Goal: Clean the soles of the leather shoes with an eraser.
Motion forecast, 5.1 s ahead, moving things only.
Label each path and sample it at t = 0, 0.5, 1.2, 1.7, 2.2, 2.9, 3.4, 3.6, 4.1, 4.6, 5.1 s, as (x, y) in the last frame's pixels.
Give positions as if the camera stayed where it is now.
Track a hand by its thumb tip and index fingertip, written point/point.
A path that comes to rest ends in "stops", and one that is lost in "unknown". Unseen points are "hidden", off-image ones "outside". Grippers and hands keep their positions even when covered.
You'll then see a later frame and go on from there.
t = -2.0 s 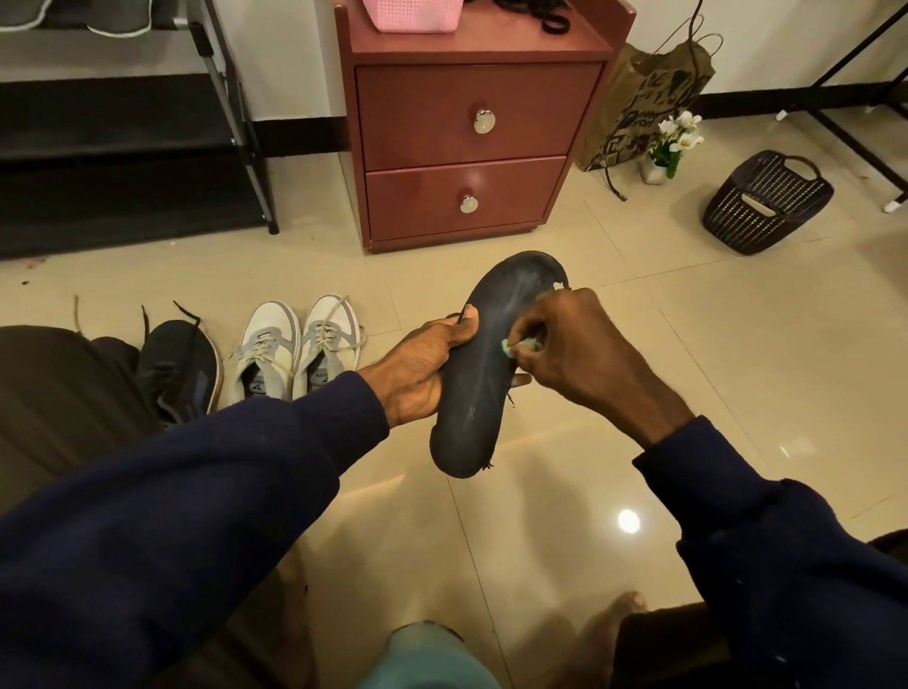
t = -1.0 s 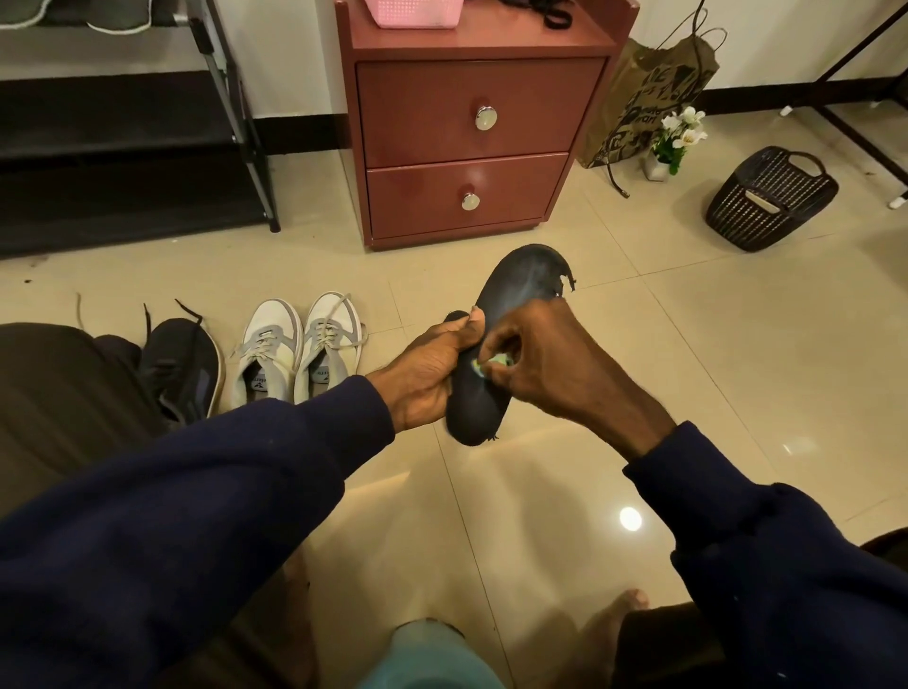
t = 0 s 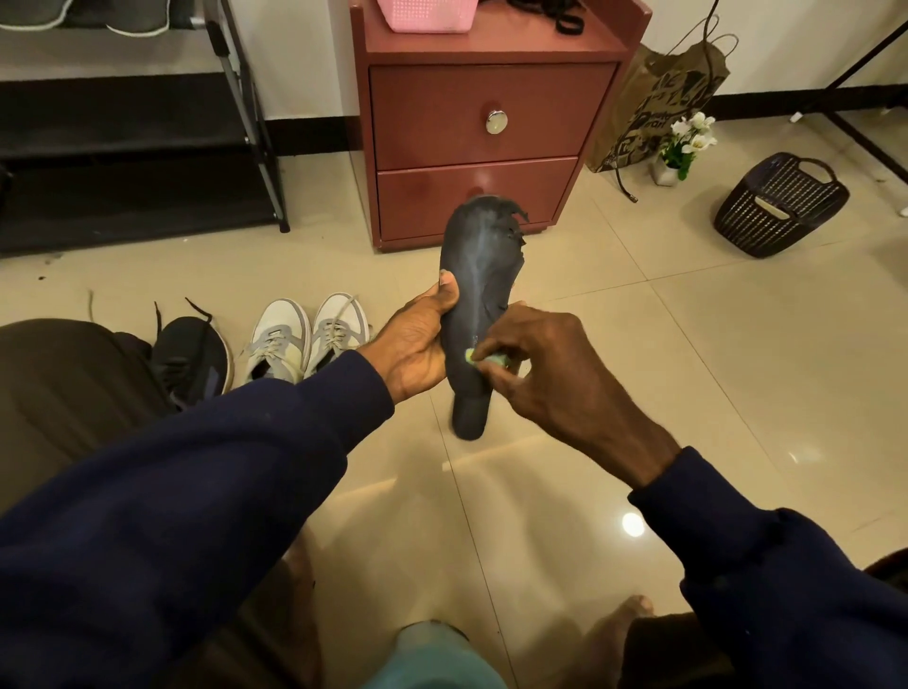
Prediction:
black insole with torn edge: (478, 298) (495, 313) (481, 292) (481, 300) (489, 312) (492, 307) (507, 334) (501, 347) (515, 346) (516, 371) (513, 370)
small green eraser: (482, 358) (516, 327) (493, 332) (466, 368) (502, 356) (481, 395) (526, 330) (513, 334) (501, 351) (547, 302) (524, 313)
left hand: (456, 276)/(478, 288) (481, 292)/(506, 307) (473, 307)/(493, 306) (455, 267)/(515, 301) (470, 272)/(521, 299) (471, 275)/(521, 302) (498, 299)/(534, 325) (504, 307)/(539, 324) (525, 396)/(545, 326) (533, 393)/(549, 340) (530, 399)/(544, 339)
right hand: (483, 373)/(478, 363) (520, 331)/(521, 317) (483, 338)/(486, 325) (471, 371)/(467, 357) (497, 366)/(496, 352) (487, 399)/(480, 382) (523, 338)/(520, 322) (516, 346)/(511, 333) (513, 354)/(505, 340) (542, 310)/(539, 296) (520, 333)/(513, 320)

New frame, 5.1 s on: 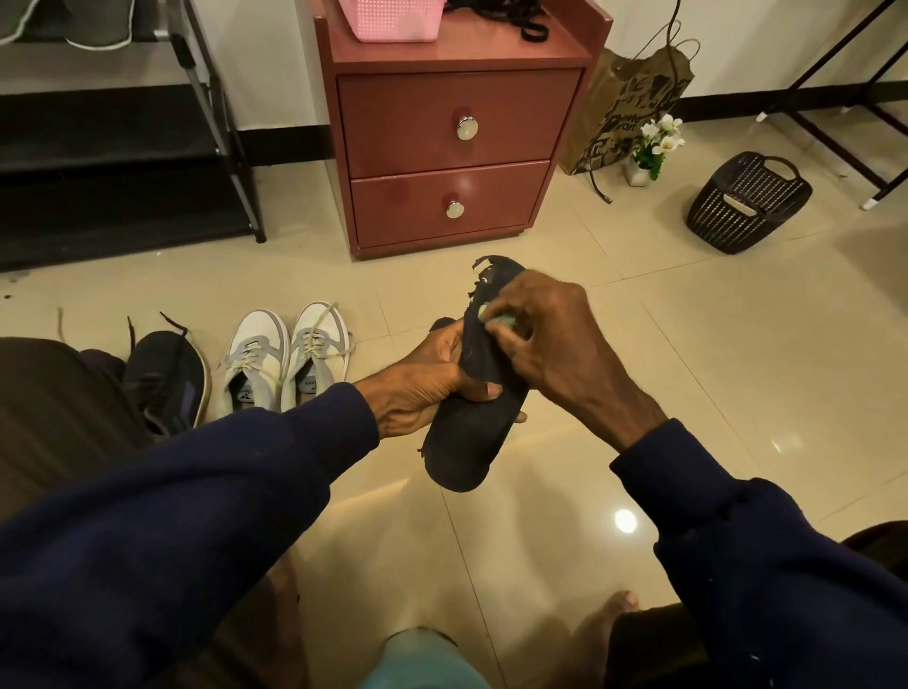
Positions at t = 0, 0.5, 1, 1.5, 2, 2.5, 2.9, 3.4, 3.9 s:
black insole with torn edge: (485, 372) (485, 364) (486, 395) (475, 401) (477, 410) (480, 412) (479, 410) (474, 401) (466, 399)
small green eraser: (494, 315) (516, 333) (534, 296) (492, 334) (526, 297) (542, 288) (542, 291) (522, 306) (496, 376)
left hand: (502, 400)/(516, 340) (499, 388)/(506, 331) (510, 389)/(517, 344) (505, 401)/(521, 339) (502, 413)/(515, 338) (502, 421)/(519, 344) (498, 418)/(516, 343) (496, 408)/(513, 339) (491, 402)/(512, 344)
right hand: (491, 335)/(483, 323) (513, 339)/(506, 327) (519, 306)/(517, 295) (492, 340)/(484, 330) (527, 293)/(524, 286) (539, 285)/(533, 278) (537, 291)/(530, 286) (513, 326)/(508, 312) (498, 380)/(489, 372)

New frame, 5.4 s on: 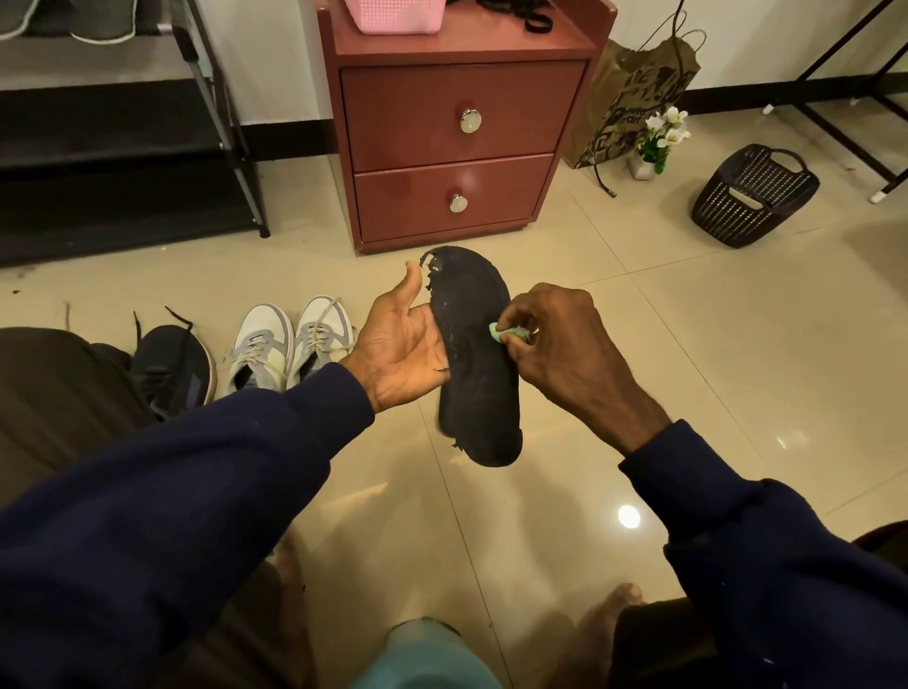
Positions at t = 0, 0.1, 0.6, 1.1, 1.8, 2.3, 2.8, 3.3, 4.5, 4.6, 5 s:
black insole with torn edge: (477, 355) (479, 349) (456, 345) (439, 324) (467, 304) (478, 305) (469, 305) (457, 307) (485, 318) (482, 326) (486, 338)
small green eraser: (506, 332) (514, 320) (485, 365) (449, 376) (492, 319) (489, 333) (463, 367) (471, 383) (477, 348) (475, 365) (478, 368)
left hand: (428, 268)/(490, 297) (431, 276)/(496, 307) (418, 279)/(489, 310) (391, 263)/(467, 274) (465, 301)/(472, 306) (461, 290)/(488, 303) (444, 282)/(493, 306) (422, 272)/(482, 291) (448, 291)/(509, 319) (445, 293)/(505, 322) (458, 297)/(510, 332)
right hand: (499, 335)/(503, 324) (504, 325)/(511, 314) (477, 370)/(475, 357) (448, 393)/(439, 374) (487, 323)/(489, 310) (483, 346)/(481, 335) (467, 383)/(461, 374) (468, 391)/(461, 382) (473, 353)/(466, 343) (481, 360)/(473, 350) (483, 362)/(474, 356)

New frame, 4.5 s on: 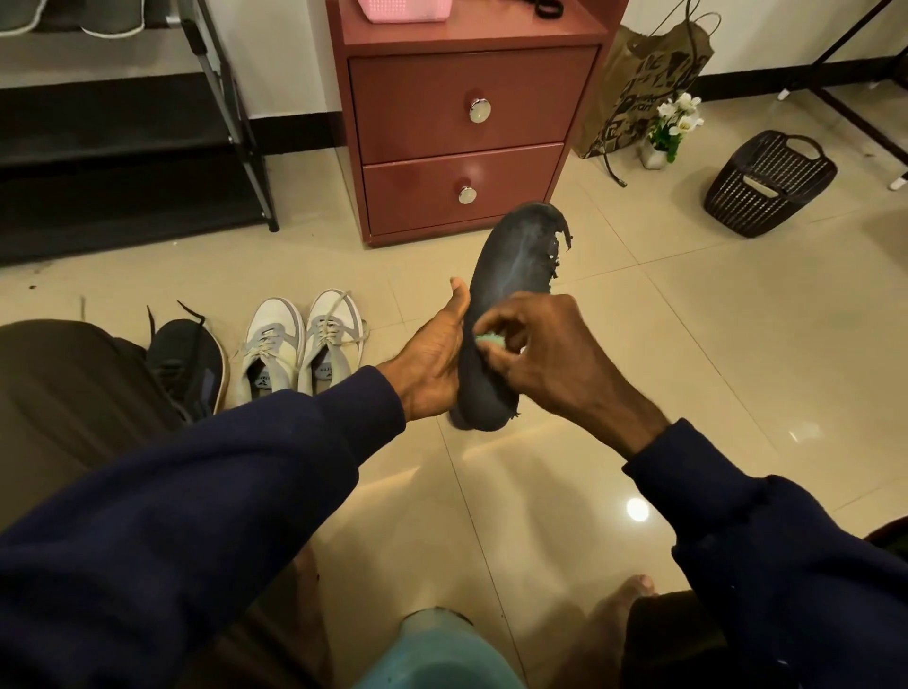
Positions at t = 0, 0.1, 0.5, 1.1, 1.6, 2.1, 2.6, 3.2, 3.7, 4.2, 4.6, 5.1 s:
black insole with torn edge: (498, 310) (495, 317) (498, 330) (503, 336) (495, 338) (493, 338) (498, 342) (494, 367) (482, 390) (478, 391) (478, 391) (468, 397)
small green eraser: (491, 340) (489, 357) (491, 360) (539, 304) (511, 325) (506, 365) (513, 353) (516, 318) (492, 359) (498, 361) (507, 331) (523, 293)
left hand: (461, 282)/(522, 310) (458, 284)/(518, 313) (471, 288)/(523, 324) (474, 286)/(536, 326) (466, 289)/(519, 320) (469, 294)/(516, 323) (477, 298)/(530, 324) (492, 303)/(540, 325) (484, 297)/(522, 336) (478, 305)/(519, 342) (480, 305)/(525, 342) (467, 308)/(514, 340)
right hand: (487, 345)/(479, 334) (494, 351)/(486, 341) (497, 354)/(488, 347) (531, 320)/(524, 309) (511, 341)/(502, 333) (507, 375)/(501, 368) (508, 358)/(503, 352) (519, 329)/(510, 320) (495, 355)/(485, 350) (500, 366)/(492, 363) (509, 338)/(502, 328) (519, 292)/(511, 289)

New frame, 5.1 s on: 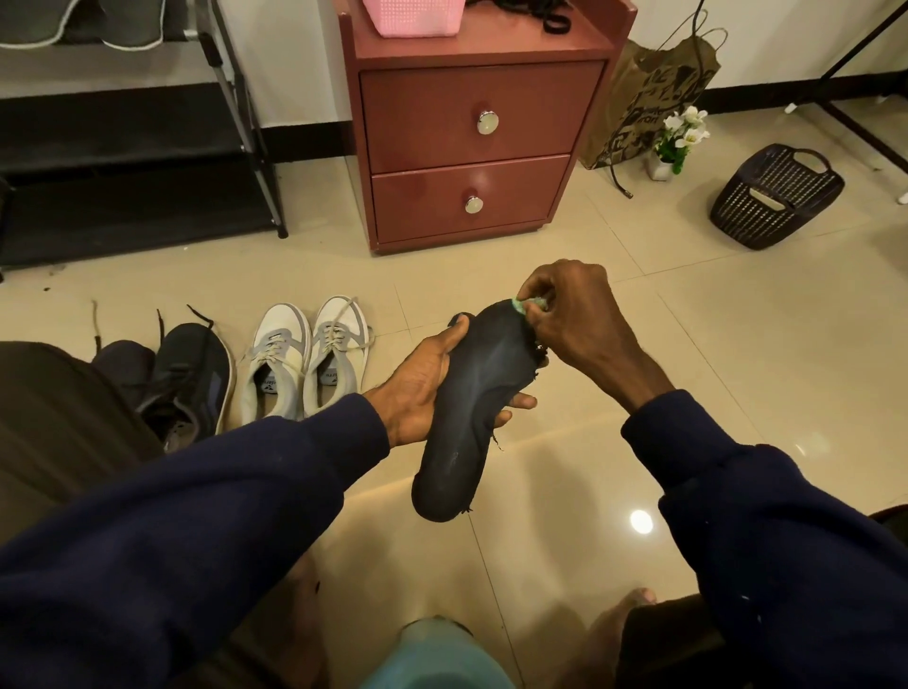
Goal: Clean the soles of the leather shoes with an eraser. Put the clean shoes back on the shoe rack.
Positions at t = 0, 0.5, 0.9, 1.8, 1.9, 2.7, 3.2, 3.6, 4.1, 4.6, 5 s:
black insole with torn edge: (471, 406) (427, 405) (428, 377) (423, 372) (423, 375) (316, 235) outside outside outside outside outside
black insole with worn toe: (460, 320) (460, 320) (460, 320) (469, 358) (470, 359) (388, 179) outside outside outside outside outside
small green eraser: (528, 304) (449, 316) (470, 316) (490, 381) (486, 369) (443, 205) outside outside outside outside outside
left hand: (471, 318)/(517, 350) (411, 323)/(466, 344) (412, 316)/(448, 330) (428, 377)/(406, 352) (428, 386)/(404, 358) (311, 228)/(286, 207) outside outside outside outside outside
right hand: (523, 302)/(515, 299) (455, 315)/(449, 313) (469, 311)/(466, 305) (473, 384)/(486, 377) (465, 389)/(491, 381) (405, 208)/(412, 211) outside outside outside outside outside

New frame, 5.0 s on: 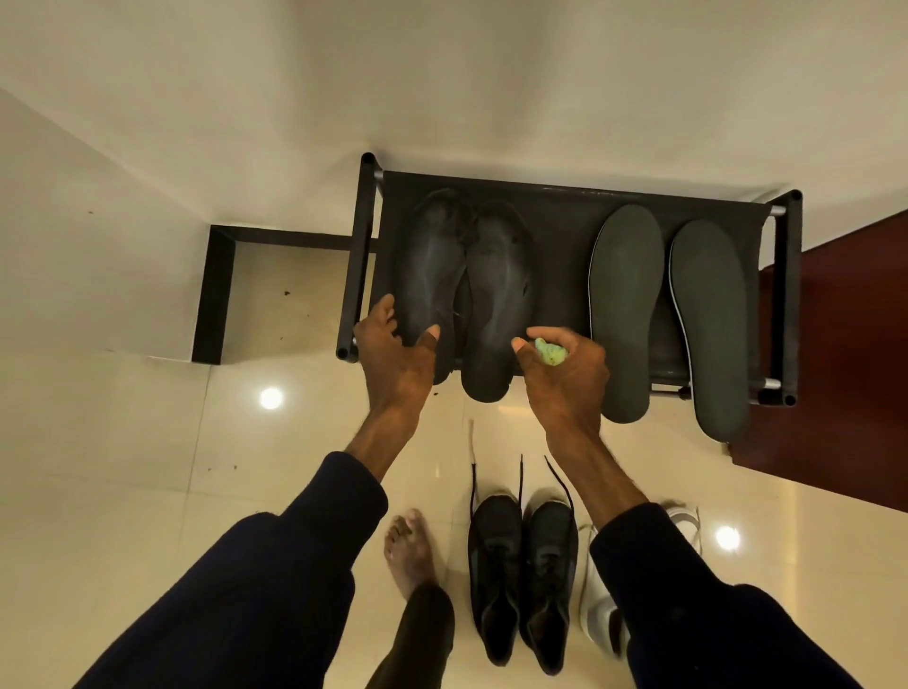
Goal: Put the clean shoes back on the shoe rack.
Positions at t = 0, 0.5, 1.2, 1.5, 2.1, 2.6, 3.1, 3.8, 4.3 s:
small green eraser: (549, 351) (689, 507) outside outside outside outside hidden hidden hidden
white and grey sneaker: (680, 528) (680, 528) (680, 528) (680, 528) (680, 528) (680, 528) (680, 528) (680, 528) (698, 626)
left hand: (437, 331)/(388, 300) (513, 481)/(495, 450) outside outside outside outside (733, 647)/(762, 652) (679, 601)/(686, 605) (698, 610)/(691, 615)
right hand: (520, 339)/(534, 331) (652, 487)/(650, 473) outside outside outside outside (799, 661)/(777, 636) (699, 618)/(703, 617) (724, 624)/(733, 637)

